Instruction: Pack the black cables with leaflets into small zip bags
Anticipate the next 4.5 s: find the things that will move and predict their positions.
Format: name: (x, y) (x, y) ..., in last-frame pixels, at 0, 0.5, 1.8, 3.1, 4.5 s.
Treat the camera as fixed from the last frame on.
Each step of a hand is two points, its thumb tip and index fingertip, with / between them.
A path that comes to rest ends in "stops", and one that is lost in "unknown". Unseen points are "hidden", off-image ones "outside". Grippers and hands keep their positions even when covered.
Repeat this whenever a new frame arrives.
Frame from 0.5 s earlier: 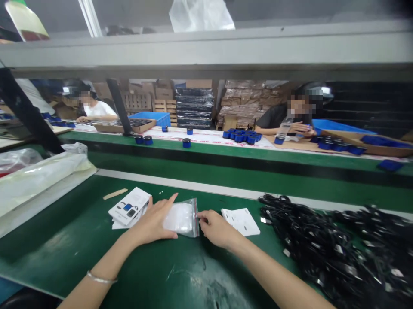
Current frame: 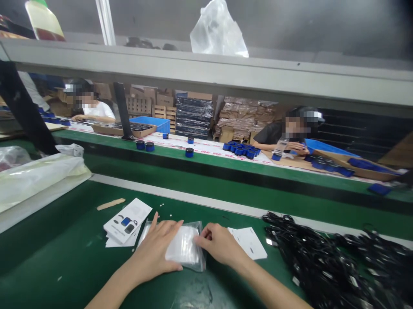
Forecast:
large red-striped zip bag of small bags: (176, 245) (174, 243) (176, 245) (166, 243) (166, 243)
left hand: (181, 267)/(186, 223) (180, 272)/(184, 223) (181, 275)/(184, 226) outside/(229, 277) outside
right hand: (198, 239)/(202, 243) (196, 234)/(191, 238) (194, 230)/(195, 231) outside/(245, 291) outside

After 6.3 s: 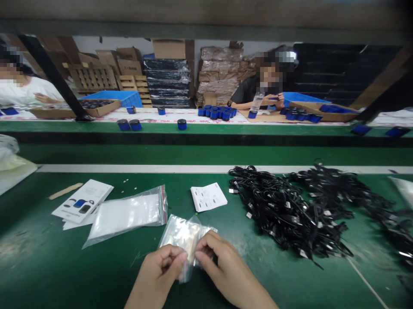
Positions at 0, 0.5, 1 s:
small clear zip bag: (189, 256) (184, 262) (193, 266)
left hand: (190, 252)/(186, 267) (195, 269)/(184, 282) (199, 262)/(193, 279)
right hand: (200, 253)/(197, 259) (179, 299)/(179, 266) (188, 292)/(181, 274)

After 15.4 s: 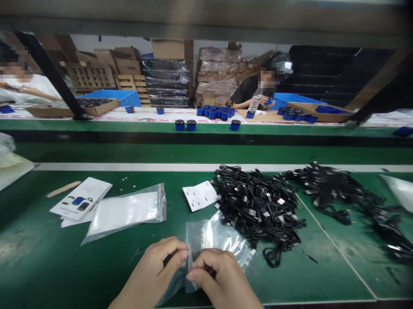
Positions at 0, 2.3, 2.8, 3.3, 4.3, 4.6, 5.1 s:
small clear zip bag: (179, 273) (173, 250) (173, 253) (161, 232) (134, 233) (154, 230) (165, 229)
stack of folded white leaflets: (200, 196) (200, 196) (200, 196) (197, 192) (157, 264) (165, 270) (164, 271)
right hand: (190, 269)/(192, 283) (194, 282)/(182, 286) (197, 245)/(191, 252) (201, 201)/(195, 199) (164, 276)/(175, 237) (168, 283)/(167, 259) (172, 279)/(180, 235)

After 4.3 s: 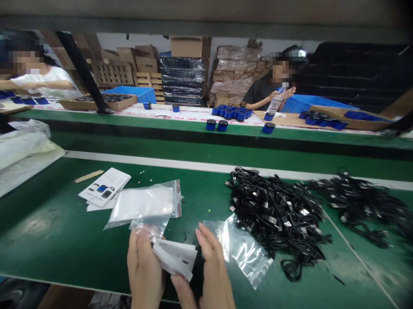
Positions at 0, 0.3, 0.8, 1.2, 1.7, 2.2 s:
small clear zip bag: (152, 225) (170, 224) (180, 224) (177, 222) (170, 230) (157, 219)
stack of folded white leaflets: (176, 257) (181, 264) (180, 265) (185, 277) (184, 273) (203, 220)
left hand: (145, 229)/(155, 236) (155, 231)/(166, 240) (165, 233)/(169, 237) (163, 237)/(165, 247) (160, 239)/(164, 255) (144, 229)/(152, 233)
right hand: (182, 271)/(194, 234) (183, 277)/(183, 254) (186, 274)/(197, 232) (174, 289)/(188, 246) (182, 281)/(178, 291) (214, 227)/(208, 216)

